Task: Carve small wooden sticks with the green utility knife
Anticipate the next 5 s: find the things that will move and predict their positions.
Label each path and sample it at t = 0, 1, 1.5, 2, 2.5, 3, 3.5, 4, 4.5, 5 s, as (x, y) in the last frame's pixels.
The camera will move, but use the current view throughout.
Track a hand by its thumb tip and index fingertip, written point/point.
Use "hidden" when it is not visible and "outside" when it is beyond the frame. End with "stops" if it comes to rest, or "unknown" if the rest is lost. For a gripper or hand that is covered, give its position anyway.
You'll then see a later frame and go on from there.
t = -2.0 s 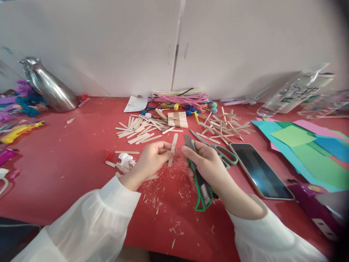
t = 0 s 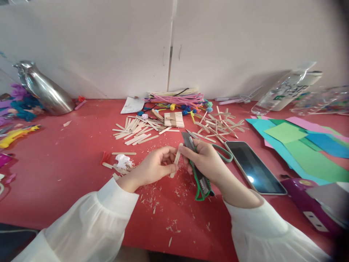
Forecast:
green utility knife: (197, 169) (197, 180) (193, 181) (196, 181) (194, 184) (195, 183) (195, 187) (192, 180) stops
small wooden craft stick: (176, 161) (167, 145) (168, 148) (166, 150) (165, 147) (165, 146) (167, 147) (164, 144) (167, 146) (167, 146)
left hand: (180, 167)/(183, 158) (170, 150)/(170, 139) (170, 153)/(171, 152) (169, 155)/(171, 160) (168, 152)/(172, 152) (167, 152)/(171, 153) (168, 154)/(172, 151) (167, 149)/(167, 149) (168, 150)/(169, 148) (169, 151)/(173, 146)
right hand: (178, 145)/(185, 152) (177, 156)/(182, 164) (178, 161)/(176, 164) (176, 161)/(179, 166) (171, 155)/(171, 161) (172, 154)/(171, 160) (169, 157)/(170, 165) (173, 155)/(179, 165) stops

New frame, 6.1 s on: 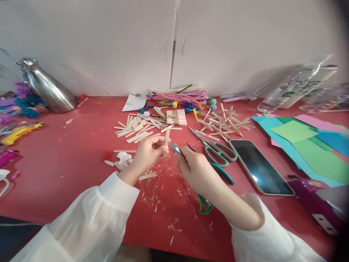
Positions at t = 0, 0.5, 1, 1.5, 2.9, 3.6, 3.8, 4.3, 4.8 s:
green utility knife: (194, 180) (193, 180) (194, 182) (193, 180) (194, 184) (190, 176) stops
left hand: (170, 147)/(170, 145) (172, 147)/(171, 149) (172, 147)/(171, 148) (170, 147)/(167, 150) (171, 148)/(168, 149) (173, 146)/(169, 147) (172, 146)/(169, 145) (170, 144)/(165, 148) (164, 147)/(162, 153)
right hand: (176, 155)/(181, 163) (176, 155)/(181, 163) (175, 154)/(180, 164) (175, 155)/(179, 163) (173, 154)/(172, 160) (169, 155)/(175, 155) (172, 155)/(176, 156) (175, 159)/(179, 161) (175, 162)/(179, 163)

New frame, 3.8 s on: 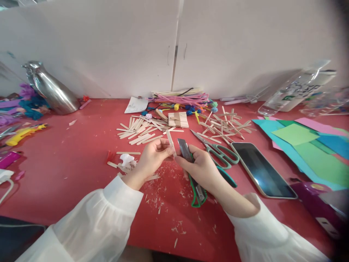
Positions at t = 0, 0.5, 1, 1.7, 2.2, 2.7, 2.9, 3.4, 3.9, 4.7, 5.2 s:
green utility knife: (193, 175) (193, 176) (193, 178) (196, 176) (197, 173) (206, 162) (204, 161) (200, 171) (198, 178) (199, 186) (198, 184)
small wooden craft stick: (172, 144) (171, 145) (170, 148) (174, 144) (169, 145) (179, 148) (180, 156) (173, 148) (172, 143) (174, 148) (171, 149)
left hand: (176, 148)/(172, 147) (174, 146)/(168, 150) (167, 149)/(166, 156) (174, 147)/(174, 146) (172, 146)/(170, 153) (174, 150)/(172, 151) (179, 161)/(180, 162) (173, 155)/(174, 158) (173, 150)/(175, 152) (172, 153)/(173, 156) (173, 154)/(174, 156)
right hand: (176, 157)/(180, 158) (178, 161)/(183, 163) (179, 164)/(182, 166) (178, 158)/(182, 159) (180, 152)/(182, 154) (191, 144)/(193, 145) (189, 145)/(190, 143) (184, 150)/(190, 156) (181, 157)/(187, 165) (182, 163)/(186, 167) (180, 162)/(182, 168)

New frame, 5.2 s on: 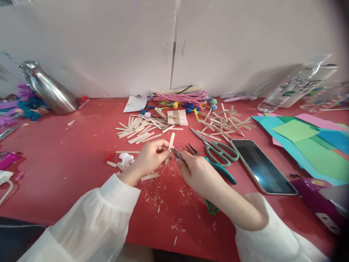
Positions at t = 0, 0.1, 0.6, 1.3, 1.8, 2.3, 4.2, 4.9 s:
green utility knife: (197, 182) (197, 180) (193, 178) (216, 170) hidden hidden hidden (212, 177)
small wooden craft stick: (170, 147) (170, 147) (170, 145) (169, 165) (170, 163) (173, 173) (175, 175) (176, 177)
left hand: (171, 152)/(172, 155) (172, 153)/(173, 152) (175, 149)/(171, 150) (167, 152)/(165, 152) (167, 150)/(164, 151) (169, 157)/(165, 158) (171, 207)/(181, 181) (172, 214)/(180, 181)
right hand: (179, 160)/(181, 166) (179, 160)/(181, 165) (174, 160)/(179, 159) (205, 183)/(203, 155) unknown

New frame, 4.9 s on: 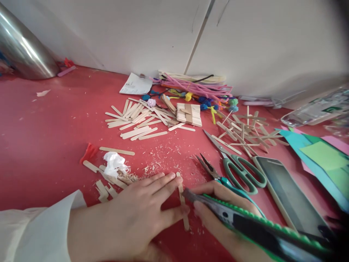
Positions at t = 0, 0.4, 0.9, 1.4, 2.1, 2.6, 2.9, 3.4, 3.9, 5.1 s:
green utility knife: (252, 227) (232, 236) (235, 240) (251, 246) (230, 240) (252, 241) (261, 214) (236, 252) (268, 238) (235, 253)
small wooden craft stick: (183, 202) (177, 204) stops
left hand: outside/(188, 210) outside/(181, 212) outside/(182, 213) outside/(182, 212) outside/(183, 210) outside/(181, 211) outside/(181, 211) outside/(180, 209) outside/(181, 209) outside/(179, 212)
right hand: (196, 202)/(192, 201) (209, 220)/(189, 203) (209, 221)/(190, 206) (194, 216)/(183, 209) (207, 223)/(189, 207) (202, 213)/(192, 206) (203, 199)/(198, 196) (213, 231)/(189, 217) (200, 211)/(192, 206) (214, 235)/(190, 226)

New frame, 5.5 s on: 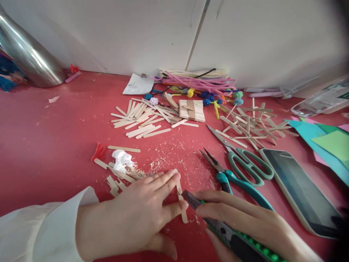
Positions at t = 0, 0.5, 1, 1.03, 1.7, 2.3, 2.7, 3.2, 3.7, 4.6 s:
green utility knife: (237, 238) (237, 238) (233, 241) (234, 242) (230, 240) (276, 231) (236, 242) (229, 242) (222, 249) (231, 240)
right hand: (218, 223)/(196, 219) (216, 219)/(196, 218) (216, 223)/(194, 221) (217, 222)/(193, 220) (209, 217)/(193, 211) (197, 199)/(196, 202) (208, 213)/(193, 211) (207, 215)/(189, 216) (198, 216)/(184, 216) (208, 213)/(191, 215)

